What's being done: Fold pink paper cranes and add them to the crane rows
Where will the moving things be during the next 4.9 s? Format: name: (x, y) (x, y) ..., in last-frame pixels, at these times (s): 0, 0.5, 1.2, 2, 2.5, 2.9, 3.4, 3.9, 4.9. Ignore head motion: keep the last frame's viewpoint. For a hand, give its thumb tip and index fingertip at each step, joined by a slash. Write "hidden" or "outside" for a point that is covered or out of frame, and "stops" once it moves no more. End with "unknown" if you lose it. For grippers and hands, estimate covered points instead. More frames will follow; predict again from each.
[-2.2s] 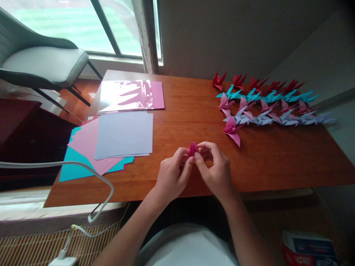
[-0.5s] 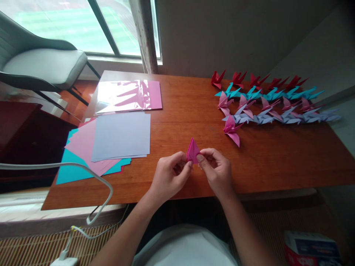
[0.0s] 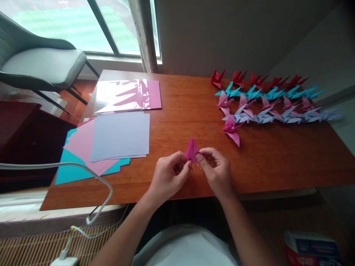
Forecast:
pink paper crane: (192, 151) (191, 152) (191, 160) (190, 169) (188, 171) (188, 173) (194, 161) (193, 157) (194, 158)
left hand: (194, 163)/(191, 170) (192, 160)/(191, 165) (191, 160)/(189, 165) (192, 161)/(190, 164) (190, 159)/(187, 162) (189, 159)/(186, 166) (194, 163)/(191, 168) (192, 163)/(189, 169) (193, 165)/(192, 168)
right hand: (197, 155)/(196, 157) (194, 159)/(194, 159) (194, 160)/(193, 162) (192, 162)/(193, 166) (190, 164)/(189, 165) (188, 165)/(188, 168) (197, 157)/(196, 159) (198, 157)/(196, 155) (198, 158)/(196, 164)

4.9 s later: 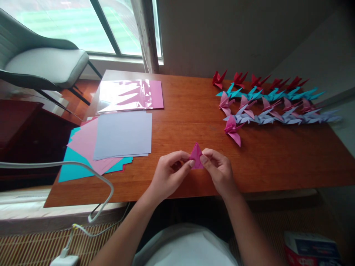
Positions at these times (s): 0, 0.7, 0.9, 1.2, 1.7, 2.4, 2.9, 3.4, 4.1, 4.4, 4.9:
pink paper crane: (196, 157) (196, 161) (195, 157) (195, 154) (197, 153) (192, 156) (190, 158) (188, 160) (190, 152) stops
left hand: (195, 164)/(194, 167) (196, 168)/(195, 172) (194, 163)/(192, 168) (193, 160)/(194, 160) (193, 162)/(197, 158) (192, 159)/(195, 157) (189, 159)/(192, 155) (189, 156)/(187, 156) (188, 155)/(183, 154) (185, 158)/(190, 154) (187, 158)/(190, 153)
right hand: (200, 157)/(197, 163) (199, 159)/(199, 167) (199, 159)/(199, 166) (197, 156)/(196, 158) (197, 154)/(200, 151) (198, 159)/(193, 153) (196, 162)/(190, 155) (195, 164)/(187, 155) (204, 160)/(204, 159) (199, 162)/(194, 156) (198, 157)/(193, 156)

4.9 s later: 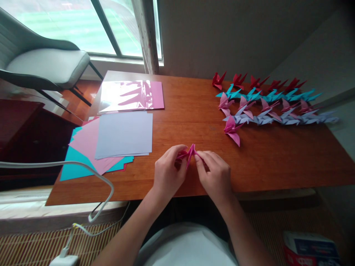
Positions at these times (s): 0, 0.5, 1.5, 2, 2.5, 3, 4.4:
pink paper crane: (190, 154) (191, 162) (200, 174) (201, 175) (198, 179) (198, 177) (193, 171)
left hand: (187, 157)/(190, 153) (188, 167)/(186, 174) (186, 180)/(182, 188) (188, 190)/(190, 200) (186, 197)/(184, 197) (191, 194)/(190, 195) (190, 176)/(187, 182)
right hand: (198, 157)/(193, 155) (196, 163)/(191, 165) (222, 164)/(219, 181) (219, 169)/(217, 180) (217, 167)/(215, 177) (216, 165)/(213, 176) (199, 168)/(204, 178)

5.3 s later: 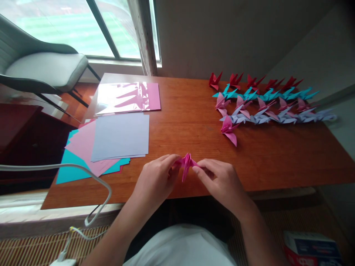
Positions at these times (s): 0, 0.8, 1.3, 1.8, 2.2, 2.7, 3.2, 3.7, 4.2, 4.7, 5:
pink paper crane: (187, 164) (192, 168) (192, 168) (194, 170) (194, 168) (194, 179) (194, 173) (194, 174) (199, 184) (197, 174) (194, 174)
left hand: (175, 167)/(181, 164) (186, 164)/(179, 175) (190, 170)/(185, 177) (192, 169)/(189, 178) (190, 168)/(187, 177) (193, 180)/(185, 188) (189, 174)/(183, 182) (193, 179)/(193, 180) (194, 188)/(189, 195) (193, 179)/(187, 186) (190, 177)/(185, 186)
right hand: (195, 169)/(195, 174) (204, 159)/(207, 173) (191, 164)/(191, 170) (200, 163)/(202, 175) (204, 159)/(206, 174) (200, 171)/(208, 182) (203, 165)/(206, 177) (199, 171)/(199, 179) (208, 175)/(210, 190) (209, 169)/(208, 180) (203, 170)/(201, 180)

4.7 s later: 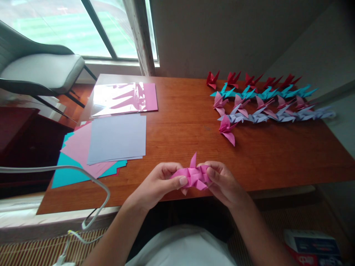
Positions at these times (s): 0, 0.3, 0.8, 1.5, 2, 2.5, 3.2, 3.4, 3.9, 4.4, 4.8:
left hand: (190, 181)/(184, 188) (187, 180)/(182, 188) (190, 173)/(190, 173) (187, 177)/(181, 183) (186, 174)/(181, 183) (184, 182)/(178, 183) (180, 177)/(184, 174) (177, 181)/(181, 179) (188, 175)/(187, 178) (185, 177)/(182, 183) (181, 174)/(179, 178)
right hand: (206, 170)/(205, 182) (200, 171)/(199, 182) (197, 171)/(197, 172) (206, 170)/(202, 175) (206, 166)/(207, 178) (213, 171)/(209, 169) (214, 168)/(206, 161) (215, 169)/(207, 165) (205, 168)/(202, 162) (206, 170)/(202, 174) (206, 165)/(206, 174)

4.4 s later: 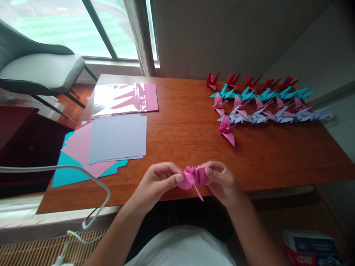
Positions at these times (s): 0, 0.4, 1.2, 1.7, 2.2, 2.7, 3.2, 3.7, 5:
pink paper crane: (192, 177) (192, 173) (194, 173) (192, 171) (196, 173) (191, 173) (187, 168) (186, 171) (189, 180)
left hand: (186, 176)/(182, 182) (182, 174)/(179, 178) (181, 173)/(178, 180) (176, 176)/(178, 174) (178, 174)/(177, 177) (165, 169)/(168, 159) (164, 169)/(170, 160) (160, 168)/(163, 161) (184, 175)/(184, 166)
right hand: (206, 170)/(203, 174) (206, 164)/(206, 173) (214, 164)/(211, 174) (215, 160)/(217, 176) (226, 160)/(223, 182) (221, 161)/(216, 183) (214, 161)/(207, 181) (214, 163)/(207, 186) (201, 175)/(199, 182)

